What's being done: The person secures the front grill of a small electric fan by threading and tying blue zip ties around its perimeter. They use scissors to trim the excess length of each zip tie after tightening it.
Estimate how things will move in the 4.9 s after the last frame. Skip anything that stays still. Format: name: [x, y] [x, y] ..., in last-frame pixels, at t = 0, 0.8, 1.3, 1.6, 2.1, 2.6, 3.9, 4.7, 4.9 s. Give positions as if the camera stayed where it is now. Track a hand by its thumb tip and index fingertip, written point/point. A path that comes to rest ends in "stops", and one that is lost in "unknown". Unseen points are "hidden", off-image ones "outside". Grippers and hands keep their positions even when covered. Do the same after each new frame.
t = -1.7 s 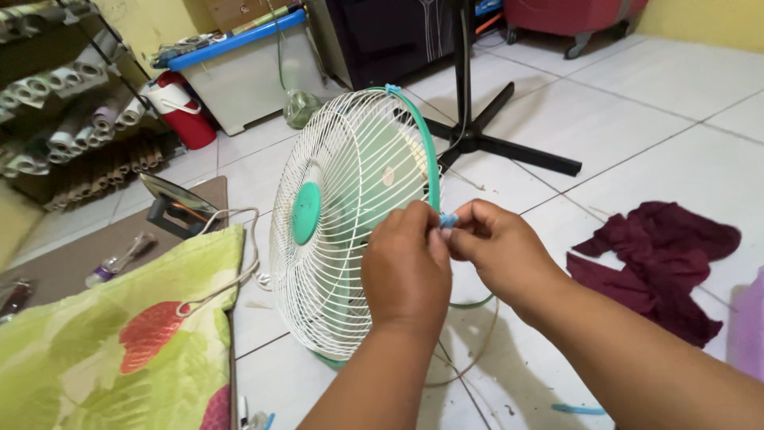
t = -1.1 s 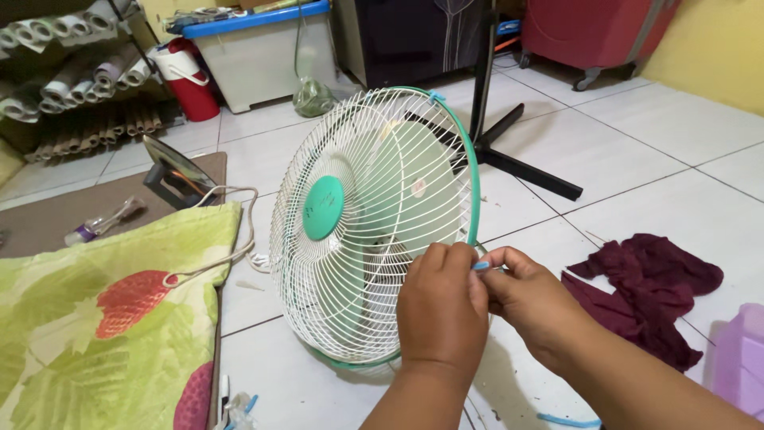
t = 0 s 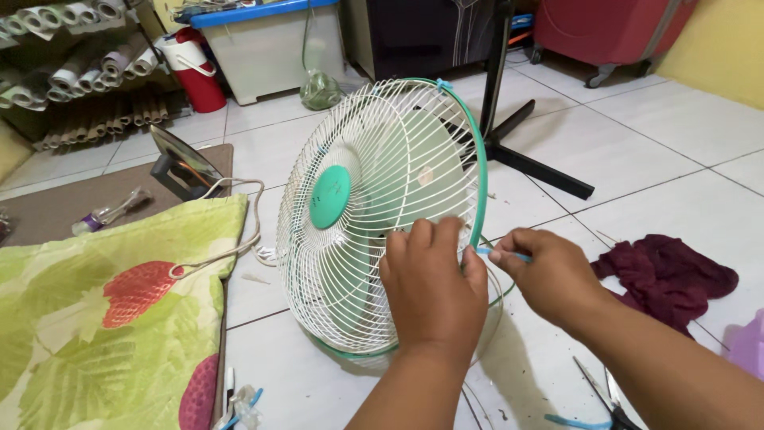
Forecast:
white and green electric fan: [382, 217] [393, 213] [394, 213] [391, 212] [393, 206] stops
blue zip tie: [492, 253] [497, 194] [491, 193] [497, 192] [489, 167] [482, 161] [482, 153] [476, 170] [475, 168]
left hand: [471, 253]/[464, 225] [471, 233]/[462, 211] [476, 212]/[458, 209] [473, 201]/[461, 192] [472, 173]/[466, 170] [473, 169]/[468, 166] [485, 174]/[477, 169] [470, 169]/[469, 165] [465, 169]/[464, 163]
right hand: [497, 256]/[506, 263] [504, 197]/[506, 190] [483, 201]/[484, 195] [481, 205]/[481, 197] [487, 179]/[491, 173] [491, 162]/[496, 146] [486, 163]/[482, 155] [489, 158]/[484, 168] [491, 158]/[484, 167]

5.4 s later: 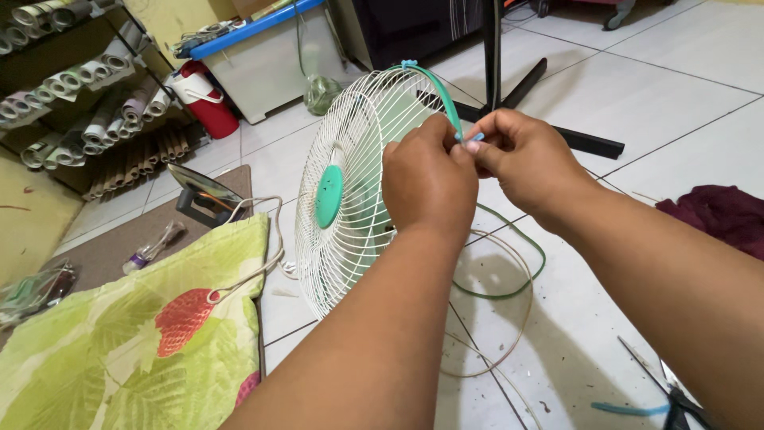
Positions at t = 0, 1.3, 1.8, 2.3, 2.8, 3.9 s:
blue zip tie: [470, 140] [487, 155] [482, 158] [479, 158] [485, 162] [465, 143]
left hand: [463, 149]/[455, 145] [469, 147]/[464, 141] [458, 145]/[450, 147] [453, 146]/[452, 142] [459, 131]/[459, 129] [464, 157]/[453, 143]
right hand: [471, 143]/[467, 143] [475, 154]/[482, 147] [473, 164]/[480, 153] [473, 162]/[482, 156] [470, 168]/[474, 166] [475, 137]/[476, 135]

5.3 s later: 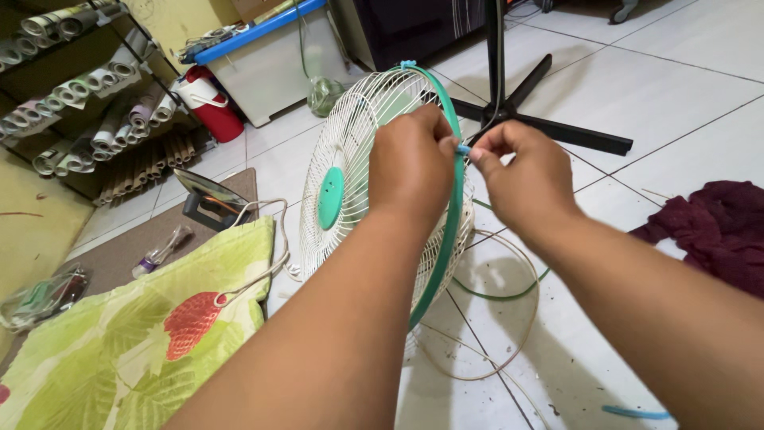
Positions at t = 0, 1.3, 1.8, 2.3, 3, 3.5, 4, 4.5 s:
left hand: [453, 142]/[445, 138] [442, 145]/[439, 132] [456, 139]/[453, 121] [447, 155]/[439, 141] [463, 139]/[463, 136] [459, 154]/[448, 137] [453, 142]/[450, 125] [458, 138]/[441, 125]
right hand: [472, 152]/[482, 153] [476, 162]/[479, 163] [478, 150]/[472, 143] [471, 135]/[473, 136] [464, 155]/[458, 163] [467, 130]/[467, 132] [472, 172]/[477, 169] [463, 163]/[467, 171]

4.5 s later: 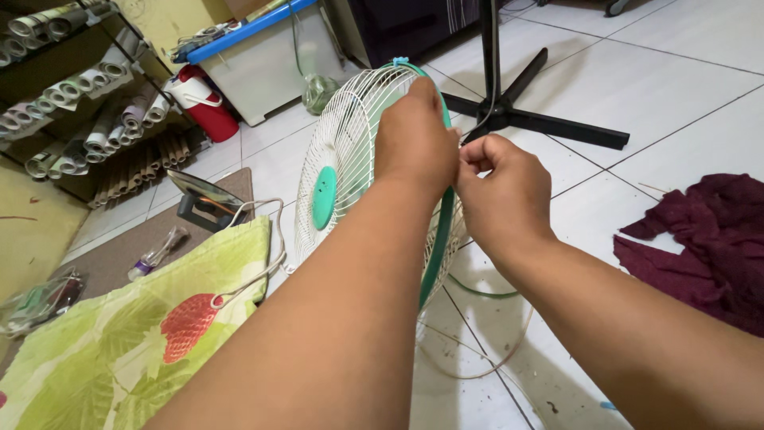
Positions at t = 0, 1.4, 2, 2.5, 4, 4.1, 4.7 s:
white and green electric fan: [371, 195] [377, 199] [378, 201] [392, 200] [426, 215] [425, 212] [407, 210]
blue zip tie: [608, 405] [608, 405] [608, 405] [608, 405] [588, 283] [593, 251] [555, 245]
left hand: [451, 133]/[433, 120] [327, 226]/[306, 238] [343, 245]/[319, 273] [407, 232]/[397, 273] [521, 277]/[483, 225] [543, 292]/[521, 212] [503, 265]/[472, 180]
right hand: [456, 157]/[460, 166] [451, 263]/[449, 269] [409, 298]/[419, 305] [486, 196]/[487, 207] [597, 293]/[593, 295] [599, 265]/[593, 265] [551, 256]/[544, 257]

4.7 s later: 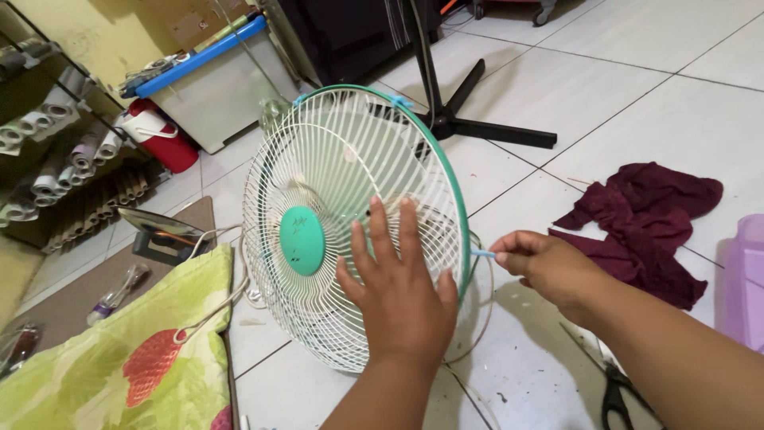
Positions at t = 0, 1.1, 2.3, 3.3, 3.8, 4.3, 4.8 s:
white and green electric fan: [356, 229] [335, 221] [335, 218] [351, 232] stops
blue zip tie: [483, 253] [434, 229] [412, 242] [451, 315] [453, 324] stops
left hand: [446, 275]/[407, 197] [400, 250]/[383, 238] [399, 253]/[394, 248] [455, 323]/[449, 321] [468, 334]/[455, 333] [465, 330]/[462, 331] [465, 323]/[464, 324]
right hand: [498, 260]/[492, 261] [451, 228]/[449, 225] [430, 241]/[427, 240] [463, 314]/[459, 313] [472, 322]/[469, 319] [474, 325]/[474, 323] [472, 323]/[471, 326]

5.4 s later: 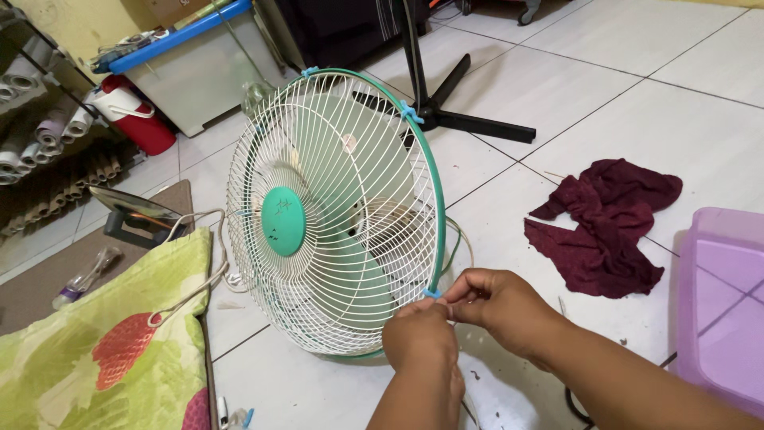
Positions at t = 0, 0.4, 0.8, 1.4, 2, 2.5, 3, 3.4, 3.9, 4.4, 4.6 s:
left hand: [442, 303]/[438, 300] [435, 307]/[435, 319] [433, 301]/[438, 312] [435, 302]/[437, 315] [437, 295]/[439, 315] [434, 300]/[430, 317] [444, 310]/[452, 315] [436, 302]/[447, 315] [428, 313]/[436, 323] [398, 277]/[390, 287] [393, 267]/[386, 281]
right hand: [451, 310]/[447, 309] [453, 307]/[445, 308] [450, 300]/[446, 306] [443, 300]/[444, 300] [437, 302]/[442, 298] [446, 298]/[446, 299] [445, 294]/[449, 300] [444, 294]/[443, 304] [446, 289]/[439, 306] [434, 296]/[437, 300] [432, 298]/[436, 292]

